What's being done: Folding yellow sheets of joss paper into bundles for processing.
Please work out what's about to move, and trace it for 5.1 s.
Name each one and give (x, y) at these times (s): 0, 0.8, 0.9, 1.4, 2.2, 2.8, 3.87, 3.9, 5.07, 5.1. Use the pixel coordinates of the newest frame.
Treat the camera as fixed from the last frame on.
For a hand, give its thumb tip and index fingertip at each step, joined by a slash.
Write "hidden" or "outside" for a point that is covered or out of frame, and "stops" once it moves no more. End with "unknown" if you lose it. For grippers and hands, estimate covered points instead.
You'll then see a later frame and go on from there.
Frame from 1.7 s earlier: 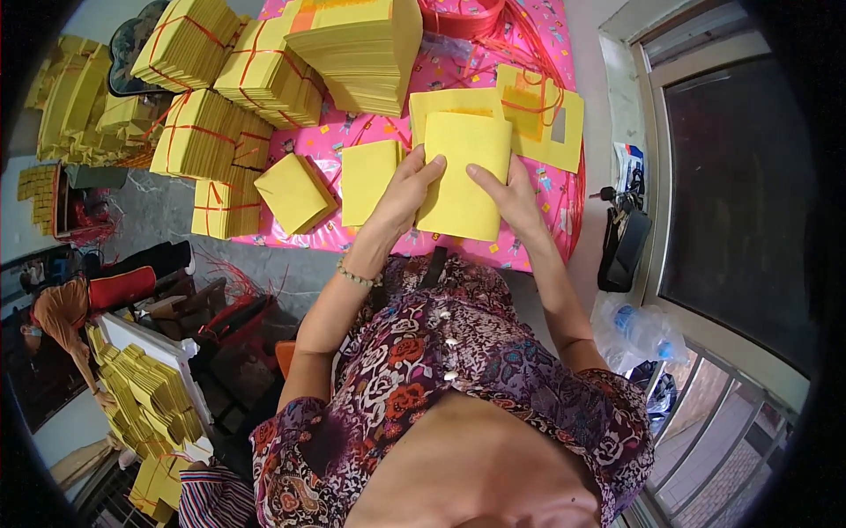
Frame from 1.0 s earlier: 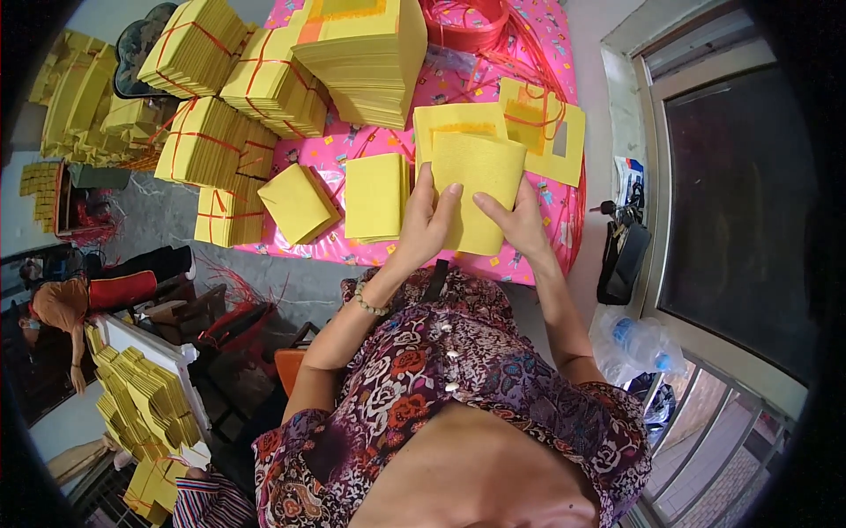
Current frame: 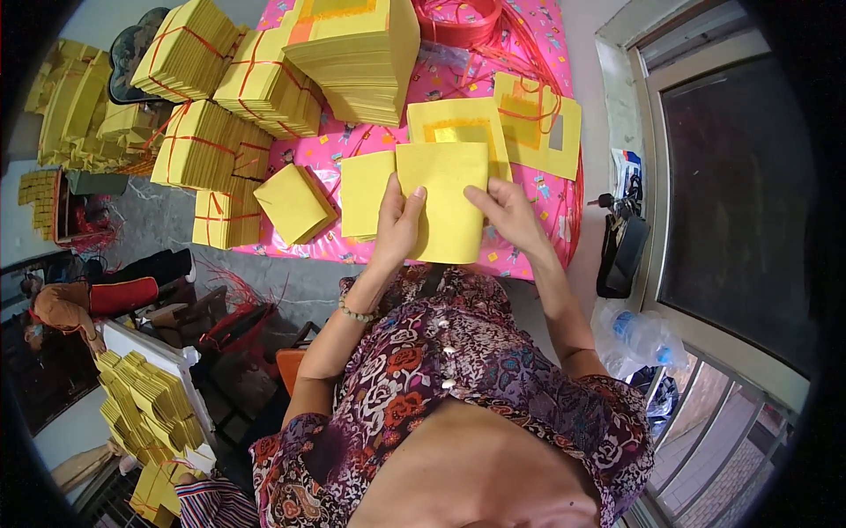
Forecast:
yellow joss paper bundle: (442, 201) (429, 194) (419, 186) (408, 224) (294, 202) stops
yellow joss paper bundle: (456, 125) (456, 125) (456, 125) (456, 125) (456, 125) (456, 125) (461, 160) (462, 160) (484, 160) (484, 160)
left hand: (424, 188)/(423, 165) (407, 185)/(405, 166) (401, 181)/(399, 163) (401, 209)/(401, 191) (282, 203)/(282, 196) (288, 204)/(286, 200) (436, 225)/(435, 202) (435, 225)/(435, 203) (448, 177)/(448, 166) (449, 180)/(450, 169)
right hand: (473, 185)/(465, 186) (454, 220)/(448, 220) (453, 224)/(445, 223) (457, 180)/(448, 178) (470, 230)/(470, 199) (472, 232)/(471, 204) (472, 221)/(472, 217) (472, 221)/(472, 217) (494, 177)/(492, 153) (495, 176)/(490, 152)

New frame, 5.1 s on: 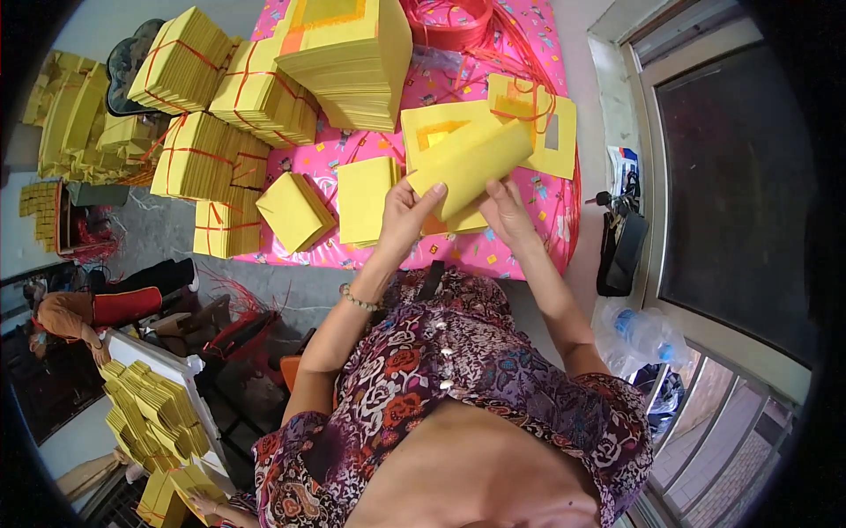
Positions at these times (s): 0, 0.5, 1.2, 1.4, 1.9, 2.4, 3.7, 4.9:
yellow joss paper bundle: (469, 162) (463, 193) (467, 176) (463, 182) (464, 184) (466, 188) stops
left hand: (441, 183)/(442, 172) (440, 190)/(423, 158) (452, 191)/(446, 165) (457, 175)/(450, 149) (452, 169)/(453, 152) (452, 186)/(451, 167) (444, 190)/(444, 185) (439, 198)/(438, 183)
right hand: (487, 177)/(482, 154) (470, 191)/(469, 174) (463, 196)/(478, 165) (470, 173)/(484, 152) (471, 168)/(480, 154) (470, 185)/(488, 158) (477, 191)/(488, 159) (464, 205)/(464, 181)

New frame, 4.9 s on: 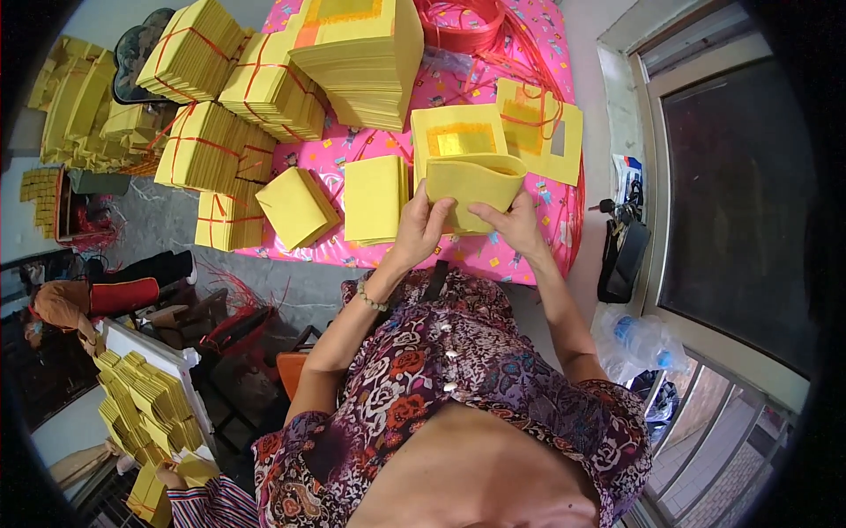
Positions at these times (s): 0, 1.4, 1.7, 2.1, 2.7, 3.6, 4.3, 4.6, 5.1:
yellow joss paper bundle: (472, 191) (368, 247) (343, 234) (302, 212) (296, 206) stops
yellow joss paper bundle: (459, 137) (459, 137) (459, 137) (459, 137) (459, 137) (460, 164) stops
left hand: (448, 199)/(448, 184) (352, 242)/(352, 223) (334, 239)/(331, 222) (291, 222)/(291, 211) (286, 209)/(287, 204) (441, 225)/(434, 200) (439, 224)/(436, 207) (438, 224)/(436, 206) (444, 228)/(438, 206)
right hand: (472, 207)/(473, 183) (392, 250)/(396, 256) (384, 253)/(384, 258) (408, 232)/(402, 229) (465, 234)/(467, 208) (466, 224)/(468, 219) stops

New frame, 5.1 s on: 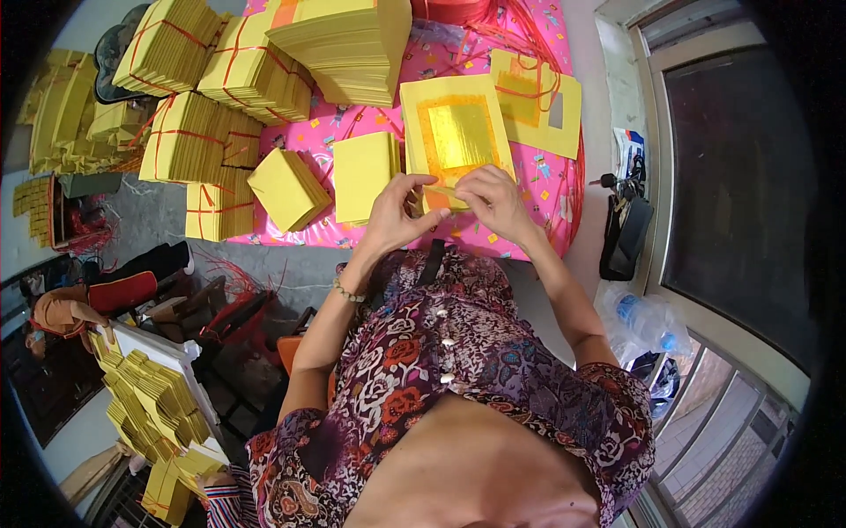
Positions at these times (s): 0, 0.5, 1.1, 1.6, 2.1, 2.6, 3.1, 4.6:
yellow joss paper bundle: (457, 136) (465, 121) (474, 147) (466, 166) (466, 169) (465, 158) (459, 165) (460, 173)
left hand: (438, 205)/(432, 183) (429, 145)/(429, 132) (416, 155)/(397, 133) (455, 169)/(443, 133) (446, 172)/(444, 154) (455, 152)/(441, 115) (442, 123)/(446, 103) (451, 157)/(430, 121)
right hand: (462, 198)/(463, 195) (486, 178)/(496, 166) (472, 158)/(474, 143) (471, 157)/(474, 139) (461, 180)/(475, 153) (475, 149)/(481, 127) (472, 150)/(469, 136) (457, 171)/(477, 133)

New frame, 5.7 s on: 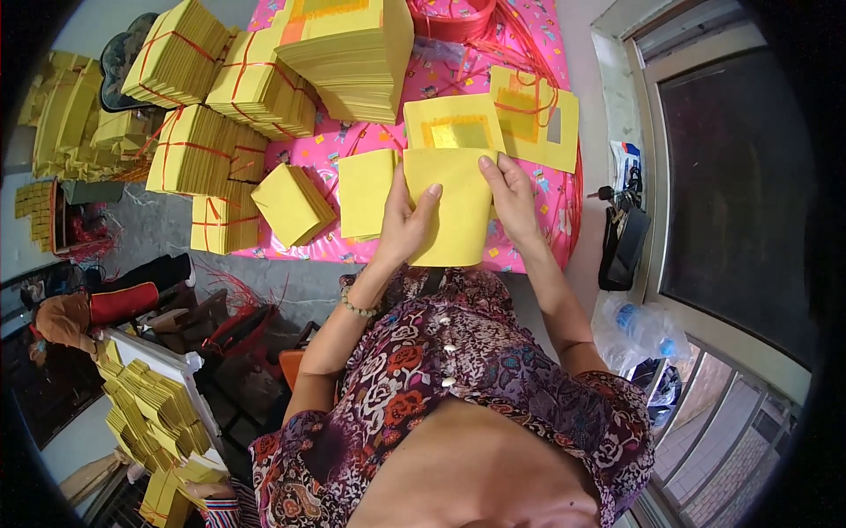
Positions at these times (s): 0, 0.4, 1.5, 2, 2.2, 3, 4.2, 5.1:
yellow joss paper bundle: (448, 206) (423, 218) (347, 233) (283, 212) (290, 205) stops
yellow joss paper bundle: (452, 127) (452, 127) (452, 127) (452, 127) (452, 127) (452, 127) (464, 156) (478, 155)
left hand: (439, 187)/(426, 156) (407, 196)/(397, 172) (325, 226)/(316, 216) (266, 208)/(265, 202) (273, 198)/(271, 193) (267, 202)/(254, 201) (441, 222)/(434, 203) (443, 173)/(444, 162)
right hand: (482, 158)/(471, 156) (451, 195)/(441, 192) (394, 252)/(396, 253) (471, 206)/(473, 191) (472, 224)/(472, 191) (467, 225)/(466, 210) (465, 215)/(466, 211) (482, 171)/(473, 152)

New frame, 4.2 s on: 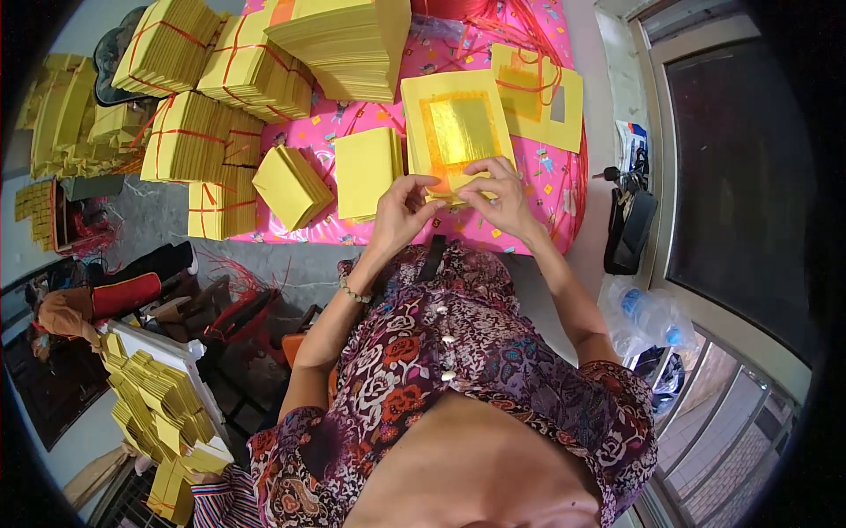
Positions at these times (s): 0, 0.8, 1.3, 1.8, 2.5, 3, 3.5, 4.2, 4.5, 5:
yellow joss paper bundle: (459, 133) (471, 133) (458, 167) (457, 167) (469, 167) (459, 171) (448, 175) (421, 196) (394, 207) (341, 208)
left hand: (442, 204)/(434, 184) (442, 153)/(443, 142) (413, 133)/(429, 125) (418, 142)/(437, 133) (450, 168)/(447, 138) (443, 165)/(438, 134) (431, 159)/(437, 139) (404, 183)/(404, 158) (383, 196)/(381, 172) (334, 208)/(327, 186)
right hand: (466, 196)/(467, 192) (483, 151)/(474, 131) (468, 165)/(467, 146) (468, 160)/(467, 144) (470, 176)/(480, 146) (463, 170)/(468, 147) (469, 140)/(459, 140) (450, 181)/(442, 179) (428, 208)/(423, 206) (401, 225)/(405, 228)

